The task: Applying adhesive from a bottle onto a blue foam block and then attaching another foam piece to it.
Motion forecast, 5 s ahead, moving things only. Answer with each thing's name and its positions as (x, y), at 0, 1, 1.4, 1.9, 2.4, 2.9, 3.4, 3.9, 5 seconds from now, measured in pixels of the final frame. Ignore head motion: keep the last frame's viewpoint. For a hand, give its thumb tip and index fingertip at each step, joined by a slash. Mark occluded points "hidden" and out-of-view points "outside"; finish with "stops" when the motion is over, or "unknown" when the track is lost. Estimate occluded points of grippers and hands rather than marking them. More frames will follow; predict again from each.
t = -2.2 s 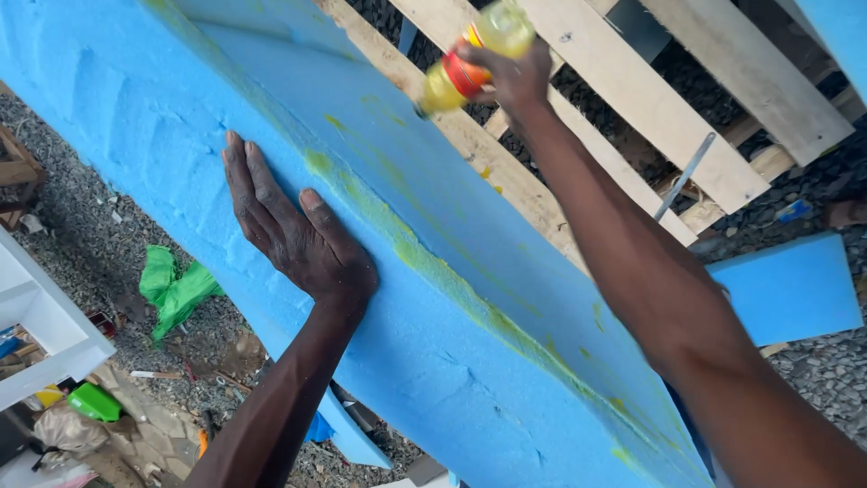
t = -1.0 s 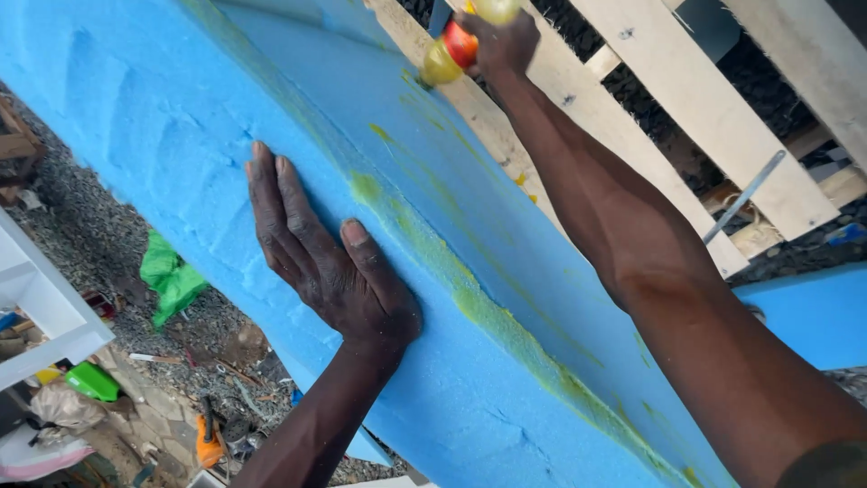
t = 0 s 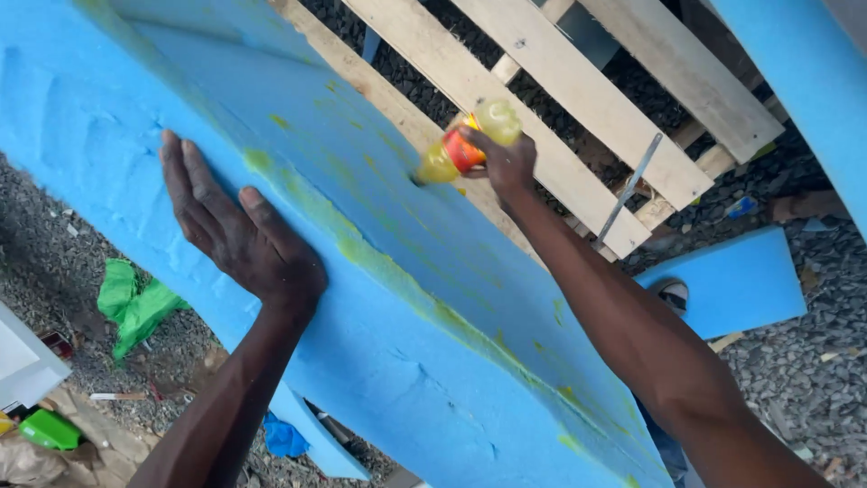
plastic bottle of yellow glue with red label: (466, 145) (539, 208) (524, 195) (547, 227) (611, 286) (668, 352) outside outside (699, 307)
dark bottle cap: (417, 179) (493, 238) (481, 222) (482, 258) (525, 325) (562, 392) hidden hidden (656, 329)
left hand: (238, 189)/(184, 138) (238, 192)/(182, 139) (243, 195)/(186, 141) (234, 182)/(176, 129) (229, 175)/(175, 122) (230, 179)/(171, 127) (244, 163)/(175, 127) (216, 201)/(159, 157) (389, 358)/(348, 309)
right hand: (467, 131)/(482, 125) (537, 191)/(556, 210) (529, 183)/(550, 196) (562, 218)/(570, 229) (616, 269)/(631, 305) (661, 349)/(673, 324) outside/(771, 457) outside (714, 273)/(730, 294)

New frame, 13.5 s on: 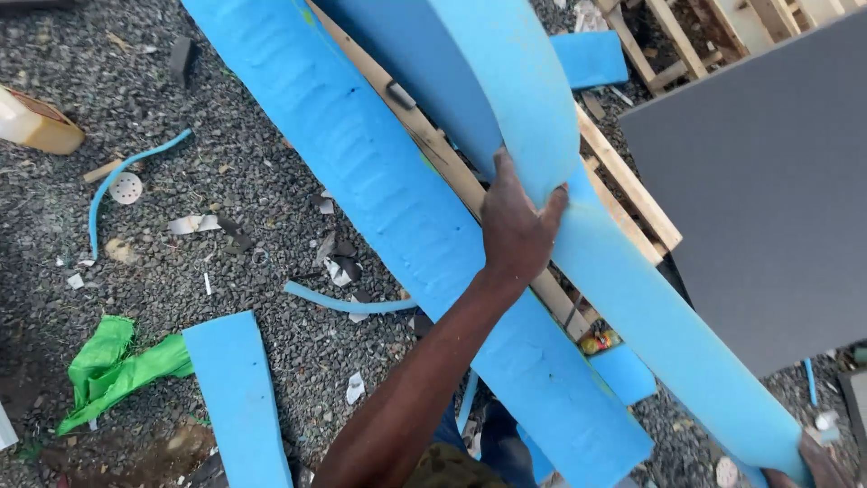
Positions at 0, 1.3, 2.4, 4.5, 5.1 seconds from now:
plastic bottle of yellow glue with red label: (597, 342) hidden hidden outside outside
large smooth blue foam sheet: (562, 203) (590, 271) (514, 107) stops
dark bottle cap: hidden hidden hidden outside (583, 446)
left hand: (560, 184)/(498, 148) (713, 360)/(724, 284) unknown

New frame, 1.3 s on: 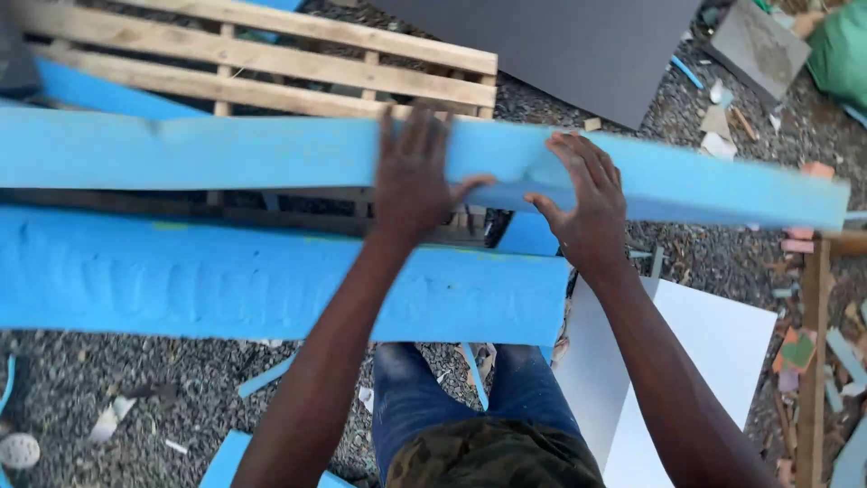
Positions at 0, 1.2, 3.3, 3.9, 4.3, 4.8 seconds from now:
plastic bottle of yellow glue with red label: hidden hidden (727, 401) (515, 353) outside outside
large smooth blue foam sheet: (420, 160) outside stops
dark bottle cap: hidden hidden (671, 366) (481, 330) (287, 485) outside
right hand: (527, 187)/(548, 139) (496, 189)/(498, 187) (732, 362)/(704, 356) (522, 300)/(501, 302) (325, 457)/(320, 453) outside

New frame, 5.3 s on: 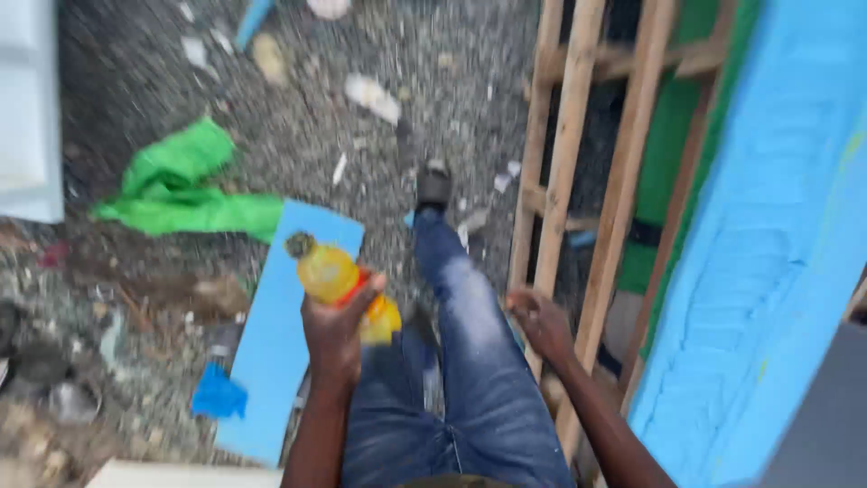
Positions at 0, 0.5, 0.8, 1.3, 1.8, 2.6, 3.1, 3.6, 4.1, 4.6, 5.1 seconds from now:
plastic bottle of yellow glue with red label: (345, 289) (397, 195) (378, 193) (397, 197) (432, 170) (377, 56) (379, 30) outside outside outside outside
grey and white fabric scrap: (385, 108) (385, 108) (385, 108) (412, 87) (589, 126) outside outside outside hidden outside hidden
dark bottle cap: (299, 245) (375, 174) (356, 177) (395, 179) (472, 133) (455, 48) outside hidden hidden hidden hidden
left hand: (386, 276)/(368, 266) (426, 195)/(408, 190) (410, 195)/(393, 194) (423, 199)/(396, 195) (453, 199)/(435, 157) (386, 103)/(400, 49) (379, 80)/(407, 32) (406, 49)/outside (377, 14)/outside outside outside
right hand: (514, 300)/(512, 293) (482, 268)/(482, 269) (453, 164)/(450, 169) (428, 101)/(427, 104) (598, 115)/(595, 105) outside outside outside outside outside unknown

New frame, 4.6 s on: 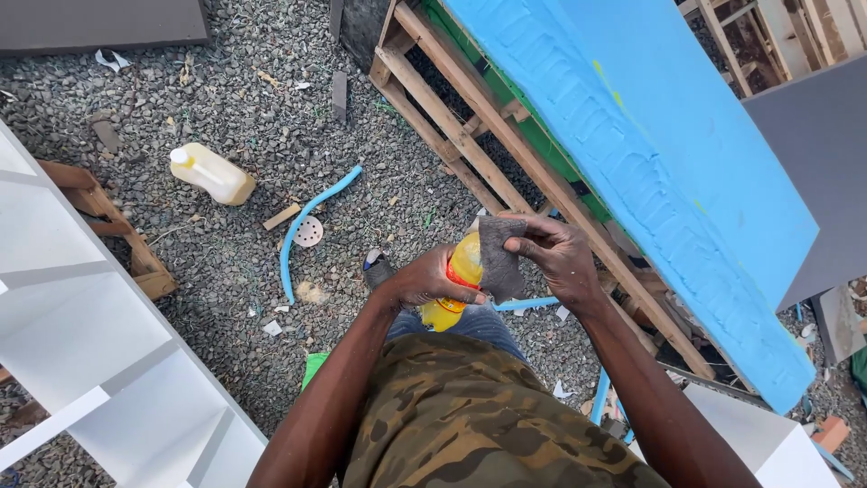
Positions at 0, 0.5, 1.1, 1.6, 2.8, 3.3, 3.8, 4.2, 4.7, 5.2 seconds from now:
plastic bottle of yellow glue with red label: (459, 278) (466, 274) (469, 255) (466, 287) (439, 247) (421, 240) (404, 211) (316, 159) (363, 169) (320, 94)
grey and white fabric scrap: (501, 255) (508, 250) (509, 266) (506, 297) (489, 265) (469, 245) (460, 199) outside outside outside
left hand: (481, 309)/(488, 276) (486, 303)/(490, 269) (467, 277)/(465, 239) (461, 319)/(461, 277) (419, 231)/(422, 234) (398, 223)/(404, 237) (377, 187)/(399, 219) (290, 156)/(320, 162) (323, 175)/(342, 165) (360, 70)/(339, 84)
right hand: (506, 238)/(502, 217) (554, 212)/(530, 202) (523, 217)/(538, 252) (521, 243)/(535, 280) (513, 218)/(524, 240) (483, 194)/(503, 223) (456, 154)/(485, 173) outside outside outside

